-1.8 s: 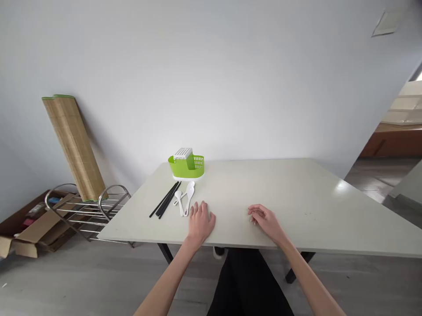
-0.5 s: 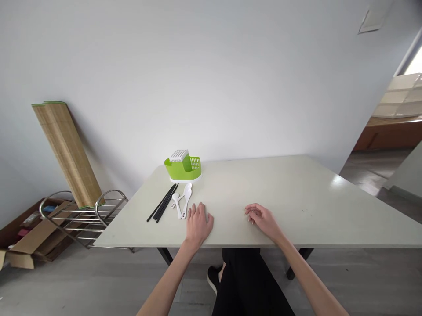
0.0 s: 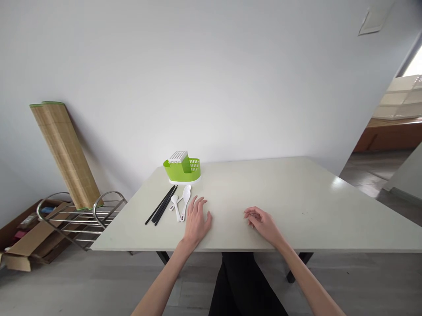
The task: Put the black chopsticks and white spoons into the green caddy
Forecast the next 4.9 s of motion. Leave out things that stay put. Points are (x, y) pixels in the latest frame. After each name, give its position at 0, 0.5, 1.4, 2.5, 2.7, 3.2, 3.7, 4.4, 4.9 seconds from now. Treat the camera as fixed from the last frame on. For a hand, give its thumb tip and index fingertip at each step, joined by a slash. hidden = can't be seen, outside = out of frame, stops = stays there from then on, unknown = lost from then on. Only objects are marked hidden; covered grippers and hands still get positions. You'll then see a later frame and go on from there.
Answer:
green utensil caddy: (183, 170) (187, 168) (217, 163) (238, 163) stops
pair of black chopsticks: (160, 205) (160, 205) (160, 205) (160, 205) (160, 205) (160, 205) (160, 205) (167, 197) (174, 201)
pair of black chopsticks: (166, 206) (166, 206) (166, 206) (166, 206) (166, 206) (166, 206) (166, 206) (167, 206) (176, 206)
pair of black chopsticks: (163, 205) (163, 205) (163, 205) (163, 205) (163, 205) (163, 205) (163, 205) (165, 204) (175, 204)
white plastic spoon: (185, 205) (185, 205) (185, 205) (188, 198) (192, 199) (237, 193) (267, 195) (268, 207) (268, 207)
white plastic spoon: (176, 207) (176, 207) (176, 207) hidden hidden (228, 193) (255, 196) (255, 202) (255, 202)
white plastic spoon: (181, 198) (181, 198) (181, 198) (188, 188) (191, 187) (234, 186) (260, 188) (258, 195) (258, 195)
left hand: (207, 213)/(209, 202) (183, 172)/(175, 158) (206, 164)/(210, 151) (191, 204)/(187, 193) (197, 205)/(195, 194) (238, 205)/(239, 193) (276, 210)/(268, 194) (170, 200)/(171, 189) (179, 202)/(181, 192)
right hand: (249, 217)/(246, 214) (248, 216)/(244, 215) (248, 212)/(244, 214) (249, 212)/(246, 215) (249, 213)/(246, 215) (263, 203)/(261, 198) (279, 199)/(280, 195) (278, 203)/(280, 198) (278, 203)/(280, 199)

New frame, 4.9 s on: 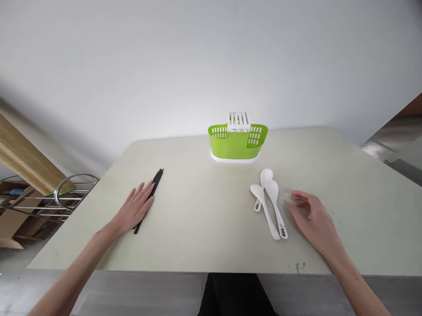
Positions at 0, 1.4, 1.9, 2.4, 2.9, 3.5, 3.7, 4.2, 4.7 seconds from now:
pair of black chopsticks: (148, 193) (202, 205) (201, 208) (201, 208) (200, 206) (186, 205) (168, 193) (152, 157) (171, 162)
pair of black chopsticks: (148, 204) (225, 203) (221, 204) stops
pair of black chopsticks: (148, 199) (214, 204) (211, 207) stops
left hand: (151, 200)/(155, 184) (217, 199)/(213, 181) (183, 163)/(185, 163) (199, 176)/(196, 169) (205, 186)/(199, 172) (189, 181)/(186, 186) (183, 180)/(184, 185) (154, 155)/(153, 154) (172, 159)/(170, 161)
right hand: (291, 203)/(292, 195) (291, 202)/(286, 198) (282, 181)/(277, 170) (249, 162)/(244, 147) (260, 167)/(256, 153) (238, 227)/(220, 222) (241, 231)/(223, 228) (242, 236)/(225, 233) (236, 234)/(221, 234)

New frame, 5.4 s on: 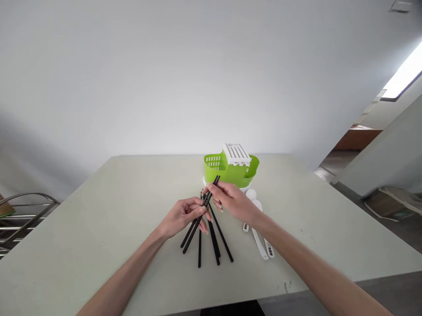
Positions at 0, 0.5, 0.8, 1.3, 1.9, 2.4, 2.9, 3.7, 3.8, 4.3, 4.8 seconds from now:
pair of black chopsticks: (200, 216) (215, 196) (225, 148) (215, 149) stops
pair of black chopsticks: (220, 231) (220, 231) (220, 231) (220, 231) (220, 231) (220, 231) (217, 227) (225, 223) (222, 216) (209, 165) (207, 171)
left hand: (207, 208)/(207, 212) (207, 209)/(213, 220) (195, 194)/(204, 200) (192, 191)/(198, 203) (192, 191)/(195, 202) (188, 188)/(190, 199) (191, 190)/(192, 201) (193, 192)/(194, 203) (194, 193)/(195, 204) (197, 201)/(205, 214) (199, 205)/(205, 217)
right hand: (209, 185)/(204, 195) (231, 168)/(231, 179) (250, 112)/(246, 129) (217, 127)/(220, 135) (221, 126)/(222, 125) (217, 225)/(221, 224) (211, 217)/(216, 217) (220, 217)/(219, 216) (216, 210)/(217, 211) (201, 164)/(210, 173) (200, 176)/(207, 180)

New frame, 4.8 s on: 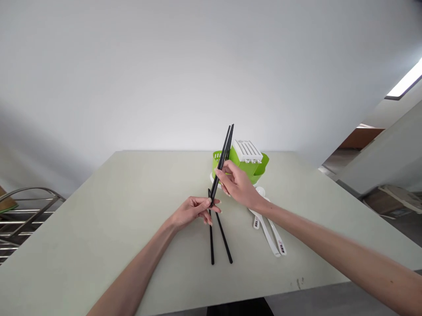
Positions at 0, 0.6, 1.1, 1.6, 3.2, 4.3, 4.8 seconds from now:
pair of black chopsticks: (220, 167) (228, 171) (232, 175) (231, 168) (225, 145) stops
pair of black chopsticks: (217, 230) (217, 230) (217, 230) (217, 230) (217, 230) (220, 221) (217, 221)
left hand: (211, 201)/(216, 213) (213, 204)/(216, 216) (213, 205)/(215, 214) (211, 198)/(215, 205) (207, 190)/(207, 199) (199, 184)/(197, 194) (205, 189)/(210, 193)
right hand: (216, 171)/(221, 175) (233, 151)/(235, 161) (247, 146)/(244, 159) (254, 126)/(257, 139) (230, 138)/(229, 136) (213, 213)/(213, 214) (212, 213)/(220, 217)

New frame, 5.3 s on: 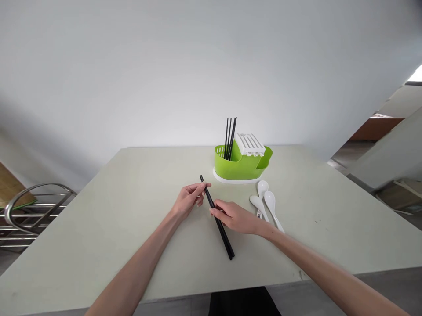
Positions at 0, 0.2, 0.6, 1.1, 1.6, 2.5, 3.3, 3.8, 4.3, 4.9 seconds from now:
pair of black chopsticks: (217, 218) (216, 218) (217, 219) (217, 224) (217, 209) (223, 128) (221, 141) (229, 138) stops
left hand: (206, 184)/(206, 195) (206, 184)/(209, 191) (206, 184)/(211, 188) (207, 186)/(211, 194) (215, 200)/(210, 212) (212, 194)/(213, 189) (212, 194)/(213, 191) (212, 193)/(213, 192) (214, 192)/(214, 191) (214, 191)/(214, 191)
right hand: (211, 210)/(223, 215) (211, 211)/(223, 216) (211, 213)/(223, 218) (203, 178)/(206, 183) (200, 166)/(210, 171) (226, 94)/(232, 106) (219, 118)/(223, 124) (227, 119)/(229, 119) (272, 178)/(272, 184) (263, 196)/(269, 195)

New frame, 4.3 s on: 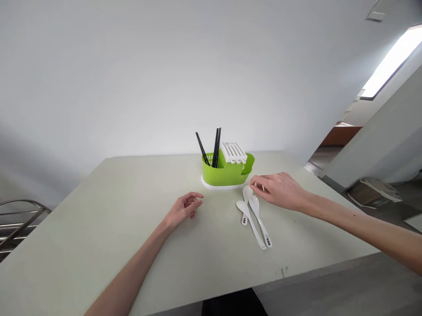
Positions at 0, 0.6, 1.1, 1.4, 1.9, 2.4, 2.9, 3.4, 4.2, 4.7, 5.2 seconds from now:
white plastic spoon: (259, 220) (258, 218) (265, 200) (246, 184) (204, 164) (205, 150) (209, 137) (206, 147) (203, 159) stops
white plastic spoon: (252, 223) (252, 223) (252, 223) (252, 223) (252, 223) (252, 223) (252, 223) (252, 223) (252, 223) (250, 222) (240, 198)
right hand: (254, 185)/(255, 190) (249, 202)/(255, 201) (255, 179)/(268, 184) (231, 163)/(244, 168) (188, 148)/(200, 151) (200, 131)/(210, 138) (208, 118)/(213, 124) (200, 156)/(202, 157) (235, 173)/(237, 174) (240, 208)/(248, 206) (239, 191)/(244, 197)

